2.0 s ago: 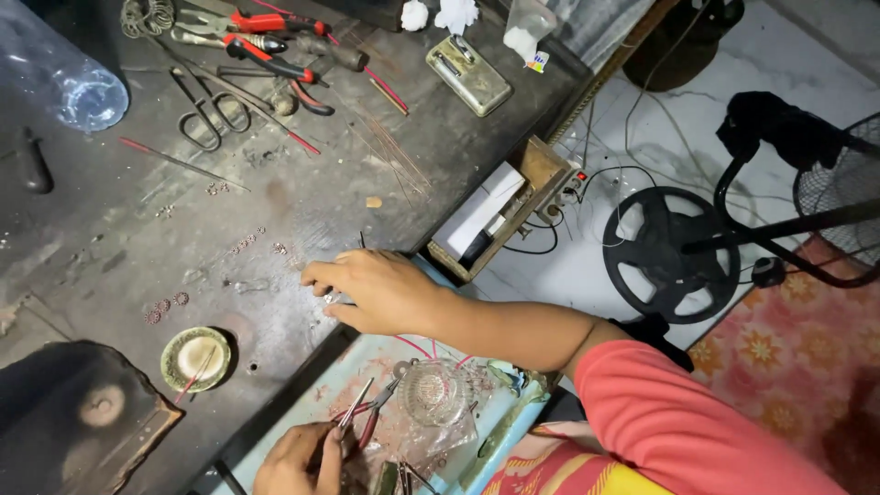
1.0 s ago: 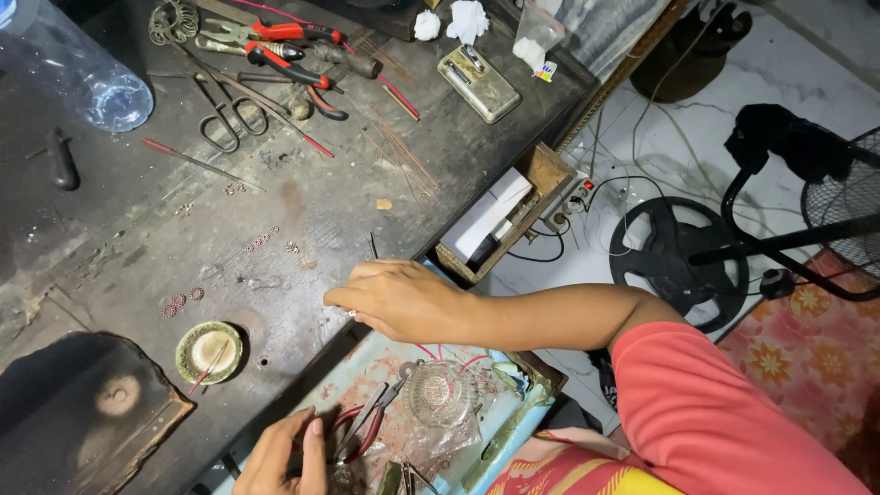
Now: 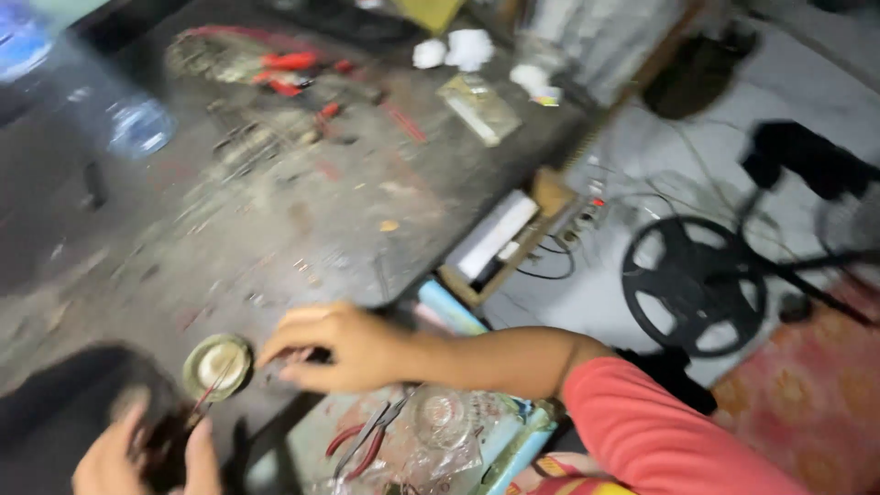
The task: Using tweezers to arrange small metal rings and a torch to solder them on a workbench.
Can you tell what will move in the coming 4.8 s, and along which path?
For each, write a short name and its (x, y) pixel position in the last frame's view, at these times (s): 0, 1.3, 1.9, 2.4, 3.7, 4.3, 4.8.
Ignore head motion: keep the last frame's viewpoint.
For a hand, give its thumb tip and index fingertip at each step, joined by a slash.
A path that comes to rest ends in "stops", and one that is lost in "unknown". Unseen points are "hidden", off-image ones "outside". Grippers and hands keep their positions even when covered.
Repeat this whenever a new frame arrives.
small round green dish: (217, 366) (212, 411) (220, 414) (217, 409) (237, 396) stops
thin red-handled applicator stick: (210, 388) (183, 436) (183, 442) (173, 443) (258, 374) (186, 434) (185, 432)
small metal ring ornament: hidden hidden hidden hidden (352, 307) (281, 353) (279, 355)
left hand: (208, 423)/(141, 402) (255, 413)/(179, 371) (258, 417)/(181, 378) (254, 412)/(180, 387) (275, 365)/(279, 354) (224, 421)/(222, 419) (224, 420)/(222, 419)
right hand: (284, 372)/(260, 365) (277, 330)/(269, 326) (274, 334)/(267, 331) (276, 337)/(267, 333) (355, 305)/(354, 300) (284, 350)/(280, 343) (283, 354)/(279, 347)

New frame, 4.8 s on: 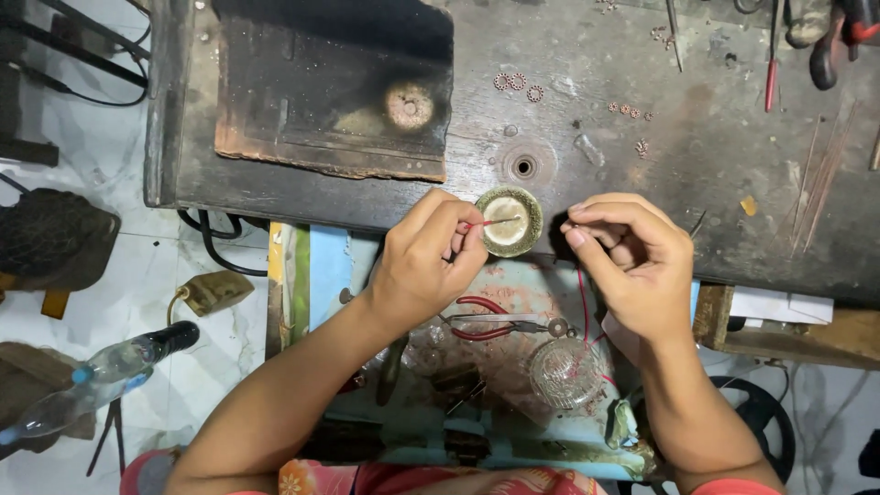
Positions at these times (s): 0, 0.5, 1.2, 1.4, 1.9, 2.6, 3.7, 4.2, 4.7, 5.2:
thin red-handled applicator stick: (492, 223) (492, 220) (497, 222) (501, 229) (530, 250) (531, 252) (531, 256) (494, 219) stops
small metal ring ornament: (568, 226) (567, 225) (565, 230) (565, 234) (565, 242) stops
left hand: (473, 225)/(479, 225) (471, 223)/(477, 225) (476, 224)/(479, 226) (479, 231)/(482, 233) (507, 251)/(515, 256) (509, 251)/(514, 253) (510, 264)/(515, 265) (472, 221)/(473, 223) (474, 224)/(477, 226) (476, 226)/(479, 228)
right hand: (572, 229)/(576, 220) (570, 233)/(577, 219) (566, 236)/(574, 215) (567, 242)/(580, 216) (562, 255)/(576, 224) (558, 257)/(571, 231) (558, 256)/(571, 233) (560, 247)/(567, 237) stops

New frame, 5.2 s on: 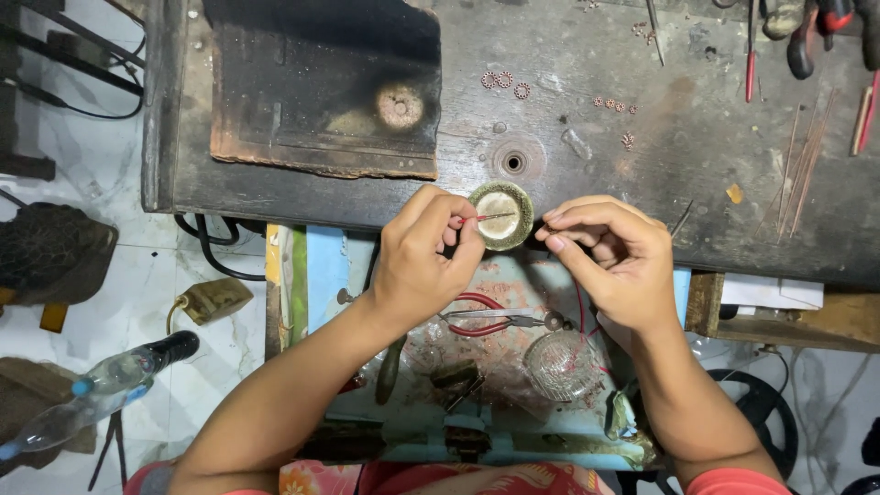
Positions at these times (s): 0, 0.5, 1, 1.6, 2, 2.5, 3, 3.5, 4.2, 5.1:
thin red-handled applicator stick: (490, 217) (485, 217) (490, 221) (514, 240) stops
left hand: (467, 220)/(471, 222) (466, 221)/(469, 223) (470, 224)/(471, 226) (491, 242)/(499, 243) (490, 239)/(499, 241) (491, 241)/(500, 242) (491, 241)/(499, 242) (491, 242)/(498, 244) stops

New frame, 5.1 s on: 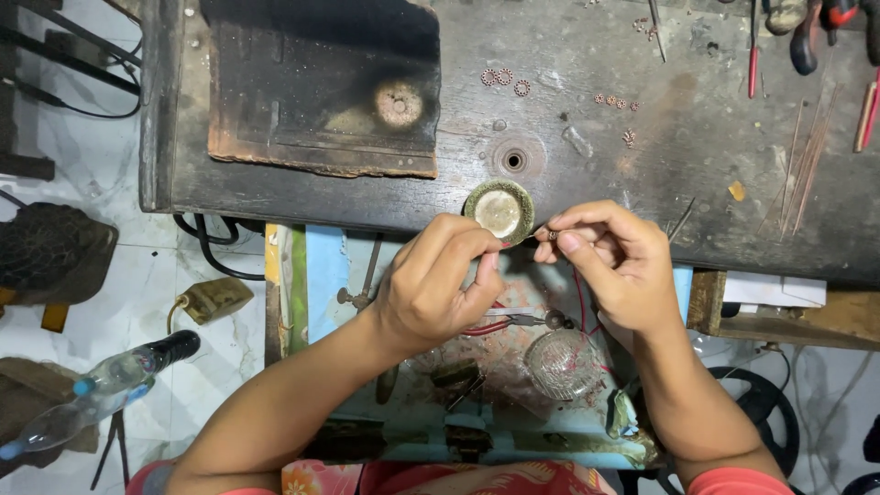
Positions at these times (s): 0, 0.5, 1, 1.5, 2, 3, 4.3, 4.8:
thin red-handled applicator stick: (520, 241) (519, 240) (518, 236) (482, 221) stops
small metal ring ornament: (554, 235) (555, 235) (553, 236) (554, 226) (475, 148) (398, 105) stops
light blue tool drawer: (461, 349) (461, 349) (461, 349) (461, 349) (457, 350) (467, 298) (481, 290) (481, 290)
metal soldering torch: hidden hidden hidden hidden hidden hidden (68, 345) (392, 241)
red lighter: hidden hidden hidden (343, 386) (343, 386) (343, 386) (343, 386) (342, 338)
left hand: (488, 248)/(498, 249) (485, 245)/(496, 249) (483, 243)/(494, 244) (461, 222)/(460, 203) (456, 487)/(448, 444) (423, 356)/(404, 367) (181, 391)/(203, 400) (340, 308)/(343, 284)
right hand: (559, 232)/(549, 224) (558, 243)/(556, 223) (559, 241)/(550, 227) (558, 232)/(552, 215) (480, 160)/(478, 147) (426, 81)/(413, 55) (265, 471)/(276, 415) (390, 317)/(351, 321)

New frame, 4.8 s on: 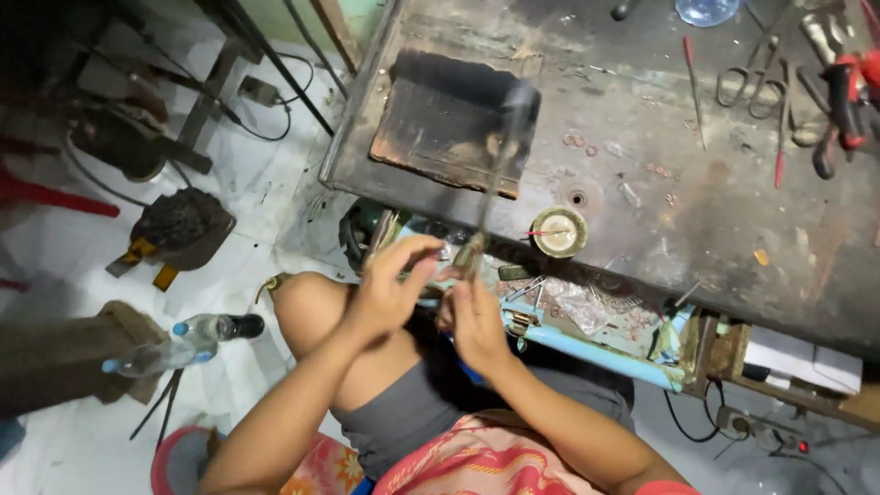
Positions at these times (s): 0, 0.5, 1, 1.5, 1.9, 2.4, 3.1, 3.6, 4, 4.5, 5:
metal soldering torch: (481, 227) (548, 256) (541, 266) (528, 259) (478, 248) (476, 224) (475, 213) (465, 209) (469, 210) (465, 202) (465, 203)
red lighter: (418, 304) (436, 247) (521, 200) (493, 225) (413, 255) (413, 255) (413, 255) (413, 255) (413, 255) hidden hidden
left hand: (437, 261)/(443, 244) (447, 248)/(434, 248) (520, 178)/(526, 214) (492, 204)/(498, 241) (472, 301)/(466, 275) (462, 272)/(463, 248) (459, 261)/(460, 236) (451, 255)/(449, 230) (451, 259)/(454, 233) (447, 250)/(450, 224) (446, 251)/(449, 223)
right hand: (467, 281)/(436, 281) (538, 321)/(552, 281) (522, 331)/(548, 286) (510, 326)/(538, 279) (469, 315)/(485, 264) (429, 380)/(416, 364) (420, 390)/(407, 359) (440, 400)/(428, 335) (603, 300)/(604, 286) (608, 294)/(608, 285) (610, 290)/(609, 285)

